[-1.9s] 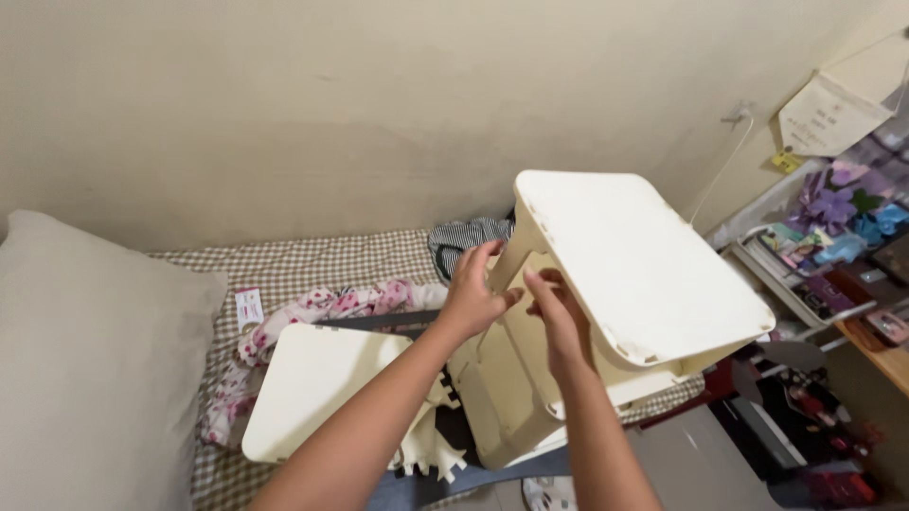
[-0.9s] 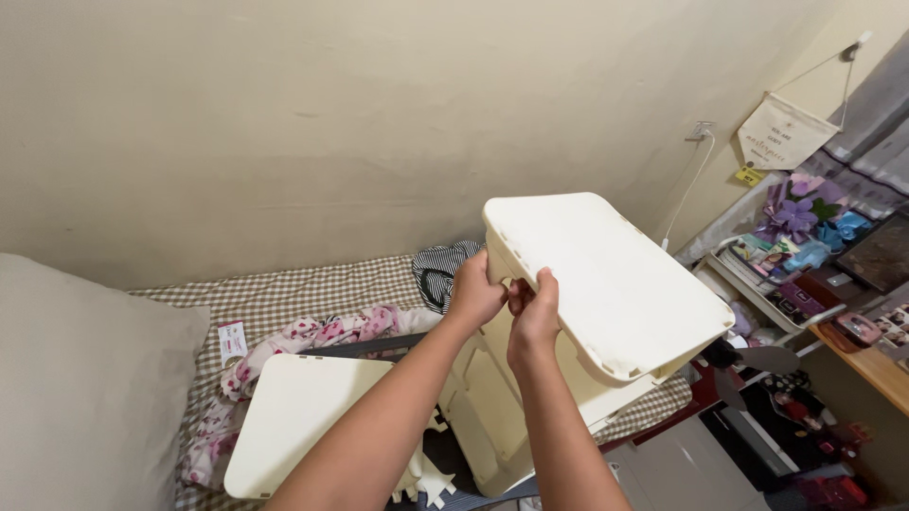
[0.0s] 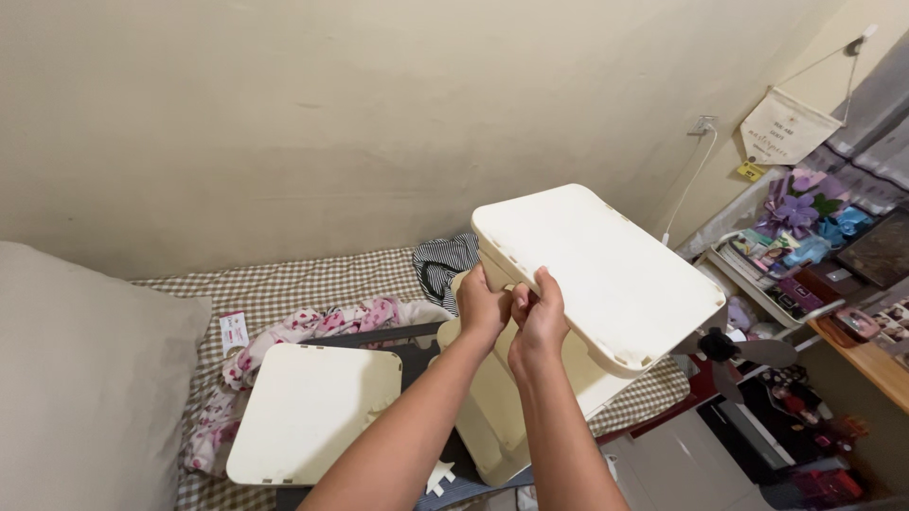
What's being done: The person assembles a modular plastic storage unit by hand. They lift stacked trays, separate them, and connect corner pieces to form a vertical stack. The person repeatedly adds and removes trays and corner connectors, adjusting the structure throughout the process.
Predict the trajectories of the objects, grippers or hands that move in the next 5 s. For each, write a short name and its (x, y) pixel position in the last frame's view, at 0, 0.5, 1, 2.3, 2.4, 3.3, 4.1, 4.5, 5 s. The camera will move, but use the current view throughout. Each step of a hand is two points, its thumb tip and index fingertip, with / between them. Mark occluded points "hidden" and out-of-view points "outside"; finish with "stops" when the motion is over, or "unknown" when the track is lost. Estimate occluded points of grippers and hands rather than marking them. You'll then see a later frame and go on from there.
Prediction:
cream plastic shelf unit: (518, 380) (507, 385) (498, 392) (514, 369) (514, 369) (551, 396) (557, 366) (531, 362) (541, 378)
white square plastic tray: (596, 274) (594, 276) (589, 280) (582, 274) (582, 274) (576, 271) (635, 267) (613, 274) (628, 274)
white square plastic tray: (539, 333) (539, 333) (539, 333) (539, 333) (539, 333) (629, 376) (620, 331) (576, 324) (583, 317)
curved plastic corner post: hidden hidden hidden hidden hidden (653, 339) (676, 378) (602, 384) (593, 394)
left hand: (518, 289)/(507, 273) (503, 300)/(501, 278) (483, 302)/(479, 277) (438, 388)/(406, 352) (476, 375)/(443, 345) (525, 371)/(496, 356) (515, 277)/(514, 287) (509, 260)/(508, 265) (545, 277)/(576, 290)
right hand: (545, 270)/(534, 283) (541, 274)/(526, 288) (538, 281)/(520, 303) (578, 431)/(567, 420) (640, 421)/(630, 410) (668, 320)/(662, 292) (664, 371)/(677, 351) (591, 372)/(603, 348) (566, 367)/(570, 373)

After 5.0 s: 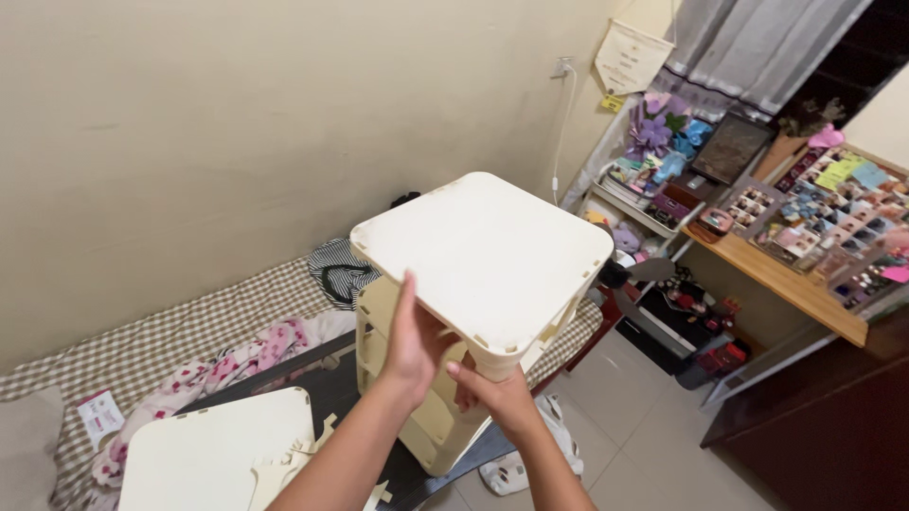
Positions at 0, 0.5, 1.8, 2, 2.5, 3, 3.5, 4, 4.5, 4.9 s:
cream plastic shelf unit: (433, 383) (438, 401) (450, 405) (445, 365) stops
white square plastic tray: (483, 258) (494, 259) (528, 251) (553, 247) (859, 449) outside outside hidden outside outside
white square plastic tray: (426, 334) (416, 330) (454, 318) (462, 314) stops
flat pronged plastic connector: hidden hidden (639, 298) (668, 311) outside outside outside outside outside outside
curved plastic corner post: (490, 380) (488, 378) (484, 380) (463, 384) stops
left hand: (404, 281)/(445, 282) (426, 261)/(466, 277) (447, 254)/(480, 271) (447, 239)/(492, 261) (643, 352)/(679, 377) outside outside outside outside outside
right hand: (450, 368)/(458, 372) (457, 371)/(458, 365) (469, 403)/(474, 367) (604, 424)/(587, 401) outside outside outside outside outside outside

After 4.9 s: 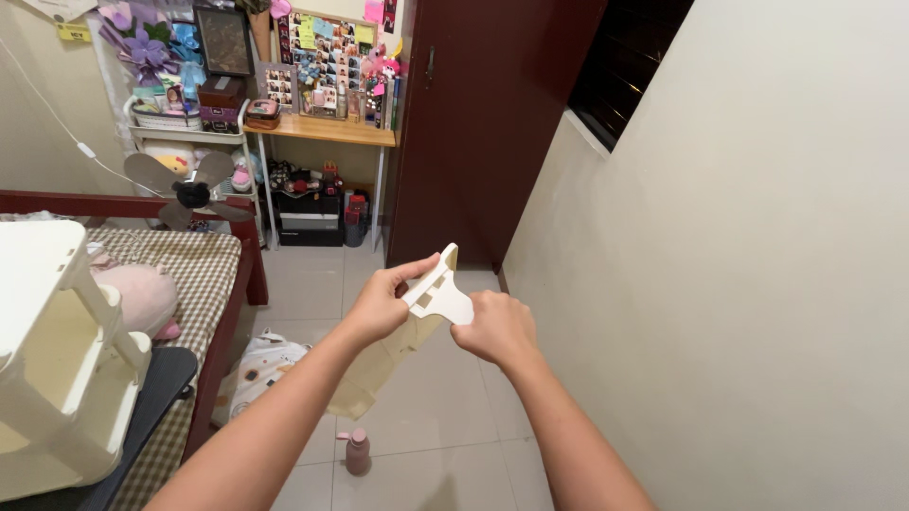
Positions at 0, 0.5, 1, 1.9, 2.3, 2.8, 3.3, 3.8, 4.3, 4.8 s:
cream plastic shelf unit: (57, 362) (57, 362) (57, 362) (57, 362) (57, 362) (57, 362) (57, 362) (57, 362) outside outside
white square plastic tray: (393, 341) (365, 344) (320, 383) outside outside outside outside outside stops
white square plastic tray: (28, 281) (28, 281) (28, 281) (28, 281) (28, 281) (28, 281) (28, 281) (28, 281) outside outside
flat pronged plastic connector: (457, 305) (472, 316) (431, 351) outside hidden hidden hidden hidden hidden hidden
curved plastic corner post: (21, 397) (21, 397) (21, 397) (21, 397) (21, 397) (21, 397) (21, 397) (21, 397) (3, 329) outside
left hand: (408, 307)/(437, 258) (358, 313)/(372, 256) (314, 331)/(308, 281) outside outside outside outside outside outside outside
right hand: (465, 326)/(473, 323) (459, 323)/(468, 326) (413, 375)/(442, 359) outside outside outside outside outside/(35, 284) outside outside

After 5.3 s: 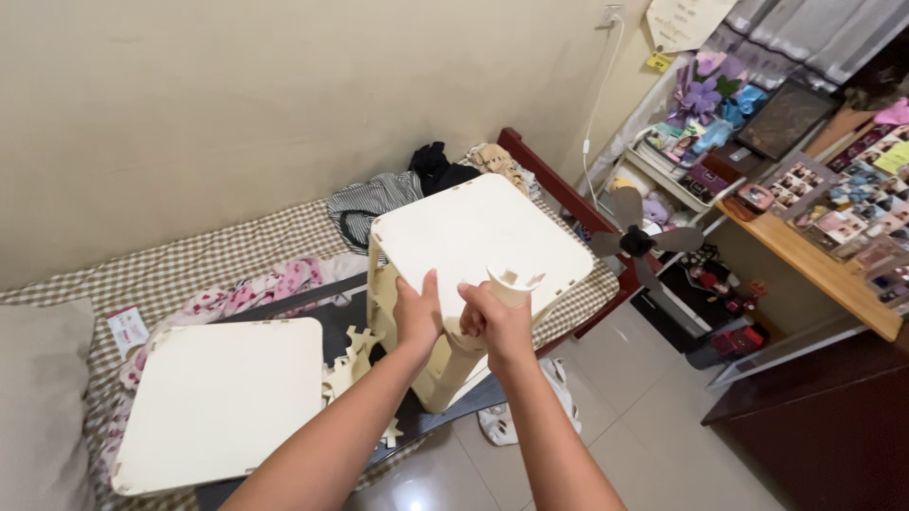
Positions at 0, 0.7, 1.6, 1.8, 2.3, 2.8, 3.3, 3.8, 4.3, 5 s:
cream plastic shelf unit: (447, 305) (448, 317) (448, 317) (448, 317) (461, 323) (464, 312) (436, 320) (434, 326) (427, 316) (453, 276)
white square plastic tray: (480, 248) (483, 256) (483, 256) (483, 256) (489, 260) (490, 261) (482, 258) (481, 266) (471, 244) (484, 215)
curved plastic corner post: (497, 302) (384, 329) (348, 371) (335, 365) stops
left hand: (433, 271)/(416, 277) (343, 349)/(381, 353) (349, 393)/(323, 380) (338, 384)/(306, 373) (448, 324)/(462, 328) (432, 276)/(448, 309) (432, 277)/(448, 311) (378, 304)/(371, 288) (379, 263)/(377, 234) (429, 291)/(408, 262)
right hand: (460, 285)/(479, 312) (357, 308)/(354, 325) (435, 333)/(436, 311) (483, 330)/(484, 325) (464, 363)/(466, 340) (446, 349)/(450, 345) (446, 354)/(450, 347) (470, 367)/(489, 349) (457, 343)/(496, 326) (537, 308)/(565, 303)

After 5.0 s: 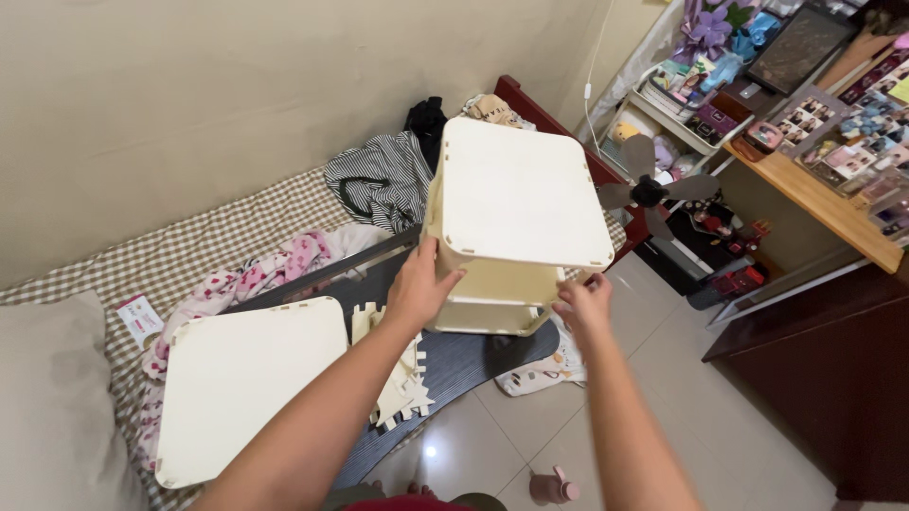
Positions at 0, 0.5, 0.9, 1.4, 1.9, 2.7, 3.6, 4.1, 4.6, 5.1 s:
cream plastic shelf unit: (500, 263) (485, 266) (483, 265) (475, 274) (492, 274) (483, 301) (477, 299) (488, 299) stops
white square plastic tray: (520, 192) (517, 217) (519, 213) (517, 218) (521, 205) (518, 224) (498, 194) (694, 333) outside outside
flat pronged plastic connector: hidden hidden hidden hidden hidden hidden (395, 201) (603, 97) (801, 344) outside
left hand: (461, 272)/(436, 243) (481, 318)/(453, 299) (486, 320)/(455, 301) (503, 323)/(486, 306) (453, 245)/(425, 215) (443, 262)/(420, 241) (447, 274)/(417, 237) (503, 213)/(505, 220) (715, 445)/(702, 429) outside
right hand: (567, 279)/(593, 271) (525, 257)/(512, 296) (523, 249)/(512, 271) (552, 252)/(556, 290) (550, 270)/(581, 312) (469, 256)/(464, 237) (546, 188)/(542, 170) (817, 422)/(807, 316) outside outside

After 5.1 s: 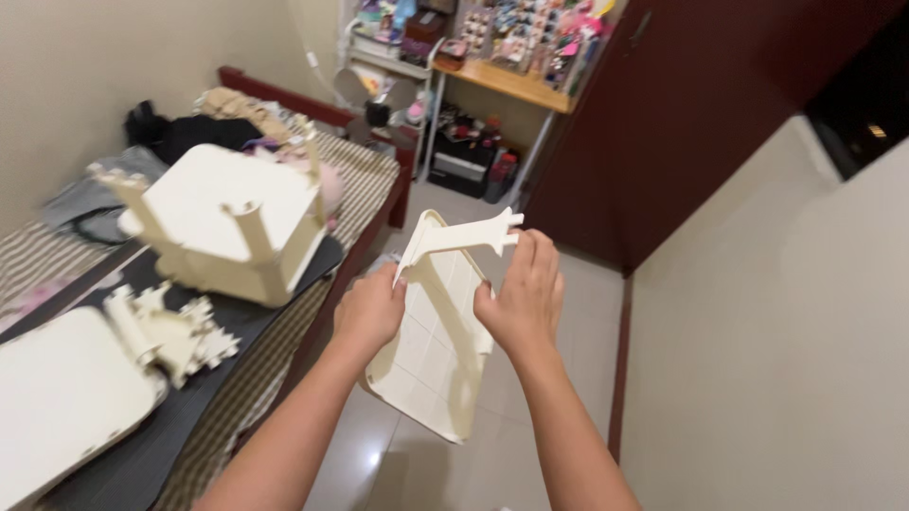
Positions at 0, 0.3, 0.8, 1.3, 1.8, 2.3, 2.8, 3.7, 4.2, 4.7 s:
white square plastic tray: (433, 329) (339, 347) (225, 408) (239, 397) (160, 390) outside outside outside outside outside
flat pronged plastic connector: (462, 236) (384, 253) (292, 323) (301, 317) (306, 296) (201, 300) (189, 306) (182, 296) (182, 296) hidden
left hand: (403, 281)/(395, 281) (319, 298)/(308, 299) (238, 359)/(231, 357) (246, 350)/(242, 343) (83, 387)/(68, 388) outside outside outside (36, 500)/(6, 413) (205, 284)/(182, 233)
right hand: (489, 284)/(514, 236) (419, 287)/(458, 226) (304, 343)/(325, 318) (324, 338)/(327, 318) (307, 325)/(315, 305) (232, 322)/(219, 292) (177, 288)/(179, 263) (124, 358)/(132, 360) (190, 315)/(189, 324) (248, 235)/(250, 210)

